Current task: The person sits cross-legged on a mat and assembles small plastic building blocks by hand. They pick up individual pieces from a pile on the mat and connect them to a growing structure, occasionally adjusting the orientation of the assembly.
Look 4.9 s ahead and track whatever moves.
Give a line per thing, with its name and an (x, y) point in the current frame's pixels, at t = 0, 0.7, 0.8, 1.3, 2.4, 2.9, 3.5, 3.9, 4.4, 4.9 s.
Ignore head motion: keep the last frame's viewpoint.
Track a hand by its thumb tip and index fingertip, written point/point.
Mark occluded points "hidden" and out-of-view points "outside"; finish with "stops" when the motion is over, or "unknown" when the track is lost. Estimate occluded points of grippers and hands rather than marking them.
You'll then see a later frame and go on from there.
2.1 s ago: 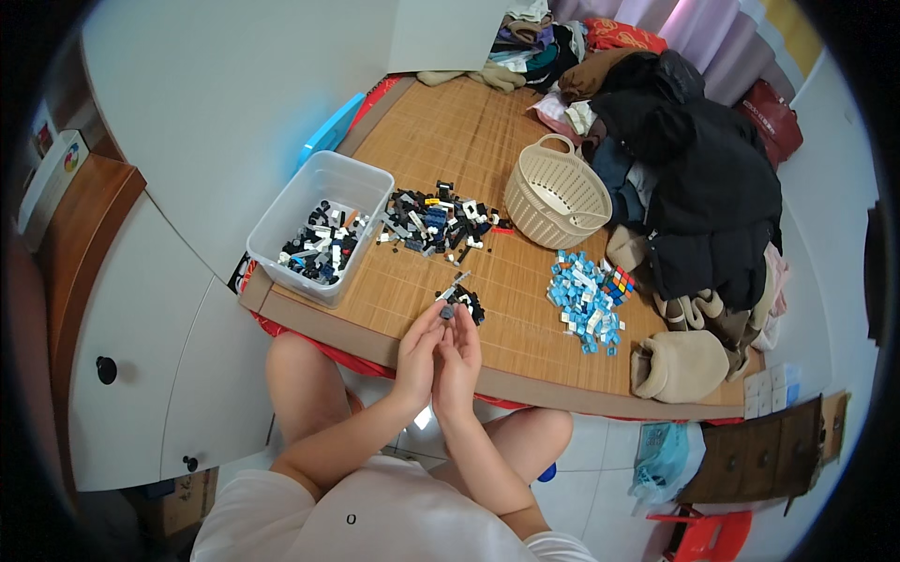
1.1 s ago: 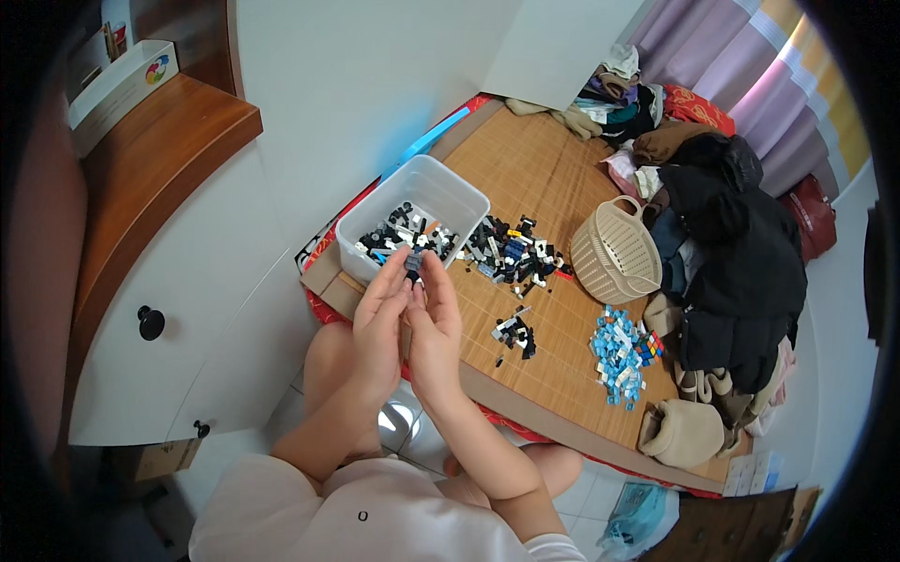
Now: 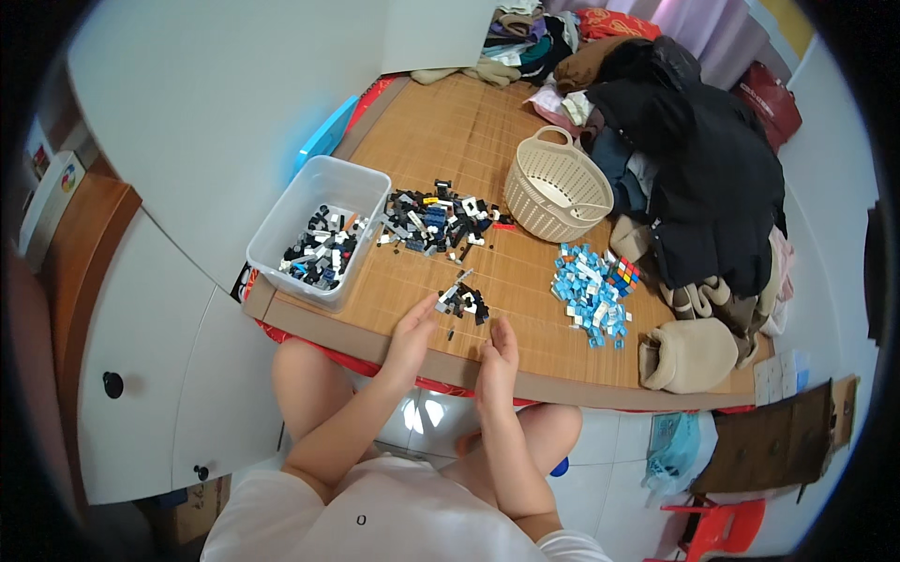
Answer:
left hand: (434, 321)/(435, 295) (457, 328)/(462, 308) (456, 328)/(461, 307) (461, 318)/(461, 301) (461, 320)/(466, 301) (466, 321)/(467, 301) (444, 314)/(446, 285) (346, 281)/(343, 240) (287, 273)/(278, 235) (348, 293)/(355, 256)
right hand: (485, 344)/(500, 318) (457, 335)/(475, 308) (458, 335)/(475, 308) (458, 329)/(472, 307) (459, 330)/(474, 304) (464, 330)/(476, 306) (447, 329)/(461, 292) (363, 293)/(374, 244) (329, 292)/(337, 239) (378, 309)/(385, 264)

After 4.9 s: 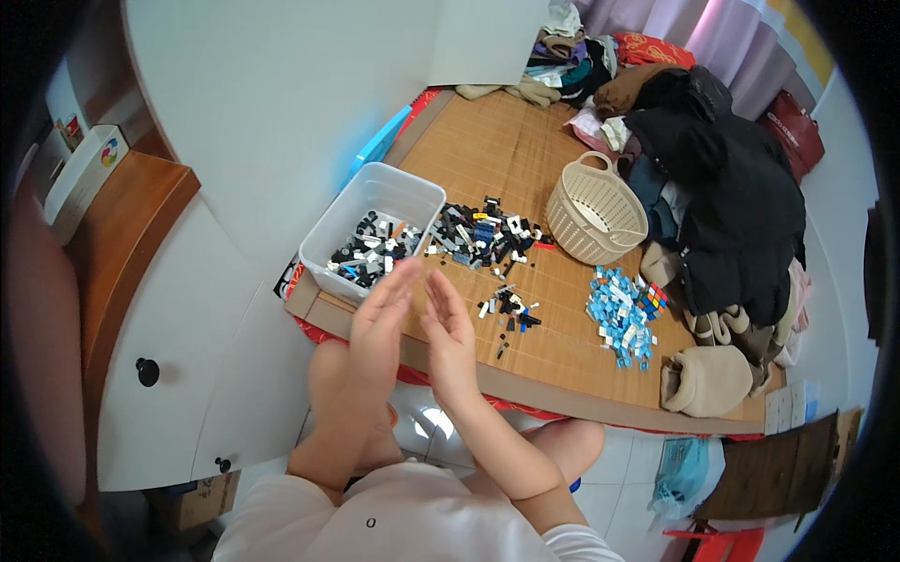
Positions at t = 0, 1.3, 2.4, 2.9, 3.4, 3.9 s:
left hand: (404, 300)/(411, 264) (485, 329)/(488, 301) (492, 335)/(496, 313) (495, 338)/(502, 316) (484, 330)/(490, 303) (489, 332)/(495, 309)
right hand: (429, 317)/(438, 274) (499, 346)/(519, 319) (493, 342)/(505, 312) (497, 343)/(505, 319) (492, 338)/(501, 307) (487, 338)/(498, 311)

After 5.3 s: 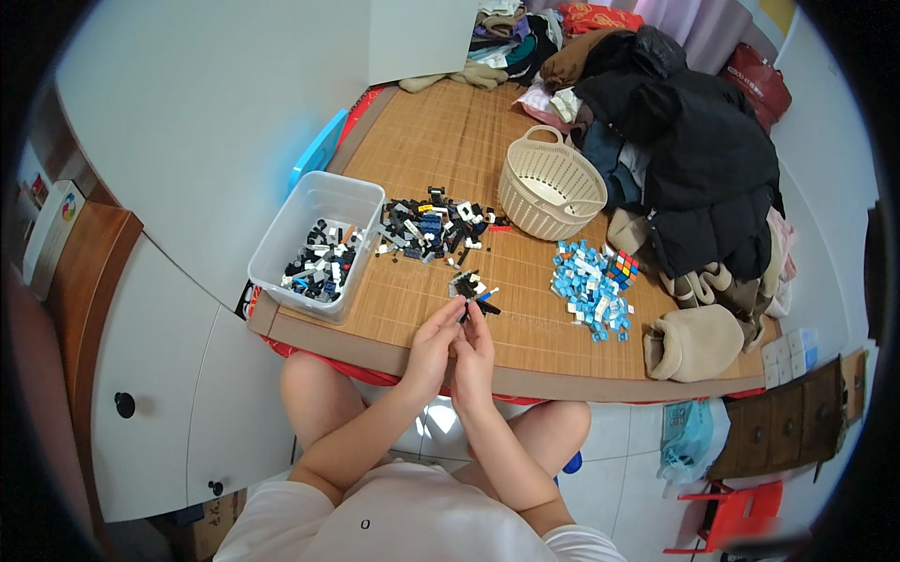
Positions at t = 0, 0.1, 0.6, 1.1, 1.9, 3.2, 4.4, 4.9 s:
handful of small black and white blocks: (464, 313) (459, 309) (362, 269) hidden hidden hidden hidden hidden
long black block with small pieces: (489, 308) (489, 308) (489, 308) (489, 308) (489, 308) (464, 316) stops
left hand: (457, 327)/(461, 300) (450, 324)/(455, 296) (351, 294)/(353, 256) (292, 292)/(289, 254) (432, 319)/(437, 292) (463, 333)/(461, 306) stops
right hand: (454, 334)/(470, 304) (450, 334)/(465, 299) (360, 309)/(371, 258) (319, 306)/(325, 252) (464, 332)/(474, 299) (470, 332)/(474, 310) (465, 335)/(470, 304) (460, 333)/(468, 305)

